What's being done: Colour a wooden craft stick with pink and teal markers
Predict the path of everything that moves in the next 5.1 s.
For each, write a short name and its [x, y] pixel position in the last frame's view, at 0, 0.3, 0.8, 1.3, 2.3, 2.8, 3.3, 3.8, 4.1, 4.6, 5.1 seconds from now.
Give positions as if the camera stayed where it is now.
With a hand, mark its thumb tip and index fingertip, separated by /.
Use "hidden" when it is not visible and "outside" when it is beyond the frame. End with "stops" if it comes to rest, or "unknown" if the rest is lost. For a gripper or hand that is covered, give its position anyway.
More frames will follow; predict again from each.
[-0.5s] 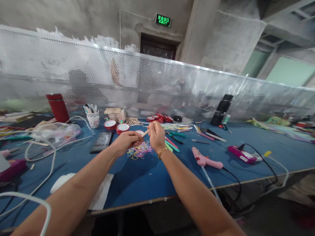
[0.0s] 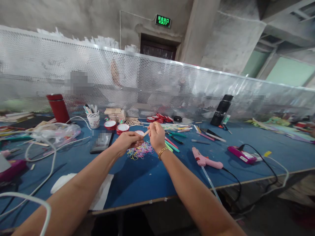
wooden craft stick: [146, 134] [146, 134] [146, 134] [145, 135] [145, 135] [145, 135] [153, 129] [156, 128] [155, 129] [152, 131] [147, 133]
left hand: [145, 138]/[142, 139] [143, 139]/[142, 138] [143, 139]/[142, 138] [143, 141]/[143, 138] [143, 141]/[142, 138] [142, 142]/[143, 138] [146, 139]/[148, 135] [168, 207]/[168, 181] [164, 233]/[165, 184] outside/[192, 225] [162, 192]/[168, 192]
right hand: [152, 122]/[149, 129] [152, 122]/[150, 129] [152, 122]/[150, 129] [153, 122]/[150, 129] [152, 122]/[149, 129] [152, 122]/[150, 129] [164, 121]/[161, 126] [167, 125]/[164, 127] [165, 124]/[163, 127] [163, 125]/[160, 127] [155, 123]/[154, 127]

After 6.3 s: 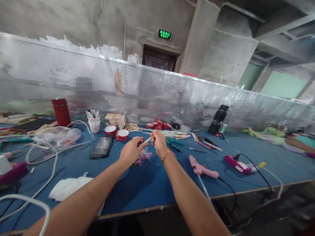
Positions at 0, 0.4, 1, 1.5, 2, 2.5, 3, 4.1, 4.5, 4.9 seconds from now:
wooden craft stick: [147, 140] [147, 144] [143, 139] [140, 139] hidden hidden hidden [139, 137] stops
left hand: [147, 144]/[145, 143] [150, 143]/[150, 149] [145, 136]/[140, 149] [144, 136]/[145, 139] unknown
right hand: [155, 128]/[153, 135] [147, 132]/[147, 137] [163, 127]/[161, 131] [163, 126]/[162, 133] [156, 130]/[157, 136] [152, 132]/[153, 138] [154, 131]/[155, 136] [156, 130]/[157, 135] [164, 126]/[164, 132] [162, 128]/[161, 134]

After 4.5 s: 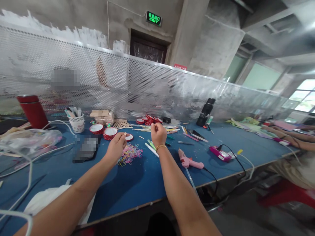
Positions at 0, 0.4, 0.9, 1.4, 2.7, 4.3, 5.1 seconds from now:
wooden craft stick: [124, 136] [126, 137] [122, 140] [123, 140] [124, 139] [126, 141] [125, 149]
pink marker: [153, 152] [153, 152] [153, 152] [153, 152] [151, 141] [131, 136] [139, 127]
left hand: [128, 134]/[130, 137] [130, 135]/[131, 140] [128, 140]/[129, 139] [127, 133]/[128, 135] [129, 134]/[129, 139] [130, 134]/[127, 144] [131, 138]/[128, 141]
right hand: [152, 124]/[152, 130] [150, 126]/[150, 132] [158, 123]/[157, 129] [161, 121]/[159, 128] [155, 142]/[157, 141] [127, 139]/[128, 137] [148, 129]/[143, 125]

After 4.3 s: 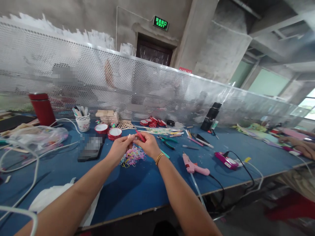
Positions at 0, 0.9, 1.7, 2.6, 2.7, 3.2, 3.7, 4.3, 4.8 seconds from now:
wooden craft stick: [132, 142] [130, 149] [135, 156] [134, 156] [135, 155] [134, 153] stops
pink marker: [141, 136] [153, 128] [144, 135] [145, 140] [147, 139] [145, 140] [143, 141] stops
left hand: [136, 134]/[133, 144] [137, 139]/[133, 142] [142, 145]/[138, 151] [139, 142]/[136, 147] stops
right hand: [133, 140]/[134, 137] [154, 130]/[149, 126] [134, 139]/[139, 134] [140, 137]/[137, 136] [142, 136]/[141, 134] [140, 137]/[141, 140] stops

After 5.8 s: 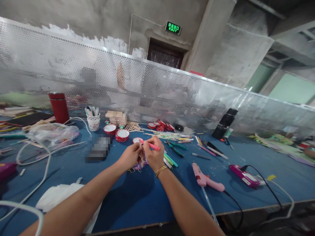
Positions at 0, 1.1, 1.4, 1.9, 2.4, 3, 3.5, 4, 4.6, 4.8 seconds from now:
wooden craft stick: [142, 155] [142, 155] [142, 155] [142, 155] [142, 155] [141, 154] [141, 154] [141, 153] [145, 142] [148, 136]
pink marker: [151, 145] [151, 144] [151, 144] [151, 144] [151, 144] [151, 144] [153, 143] [148, 137] [157, 138] [159, 137]
left hand: [148, 145]/[143, 151] [148, 145]/[144, 151] [148, 145]/[144, 151] [148, 145]/[144, 151] [147, 145]/[144, 150] [148, 145]/[143, 150] [146, 144]/[144, 150] [146, 144]/[143, 150] [150, 139]/[148, 144] [151, 130]/[150, 134]
right hand: [146, 142]/[147, 146] [147, 141]/[148, 145] [147, 141]/[148, 145] [147, 141]/[148, 144] [148, 141]/[148, 144] [148, 141]/[148, 144] [149, 139]/[150, 144] [144, 134]/[143, 135] [153, 134]/[152, 134] [156, 132]/[155, 132]

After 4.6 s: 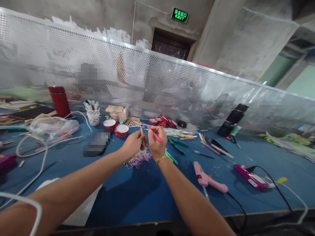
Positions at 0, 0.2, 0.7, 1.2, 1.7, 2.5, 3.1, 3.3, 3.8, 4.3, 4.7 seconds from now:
wooden craft stick: [143, 138] [146, 131] [137, 138] [132, 138] [140, 135] [138, 138] [138, 136] [136, 135] [137, 138] [139, 142] [139, 142]
pink marker: [155, 134] [158, 134] [156, 135] [148, 138] [150, 136] [148, 138] [149, 137] [148, 138] [153, 137] [146, 139] [146, 139]
left hand: [148, 135]/[146, 140] [149, 126]/[148, 130] [138, 134]/[140, 137] [136, 135]/[135, 138] [111, 161]/[108, 165] [120, 158]/[123, 155] [135, 125]/[137, 131] [141, 132]/[138, 138] [142, 134]/[140, 140] [145, 136]/[142, 141] [145, 136]/[142, 142]
right hand: [151, 130]/[150, 130] [154, 128]/[153, 128] [153, 129]/[152, 129] [138, 135]/[140, 132] [141, 136]/[145, 132] [139, 138]/[142, 134] [139, 138]/[144, 134] [139, 139]/[143, 135] [150, 131]/[143, 129] [143, 136]/[143, 136] [143, 135]/[142, 136]

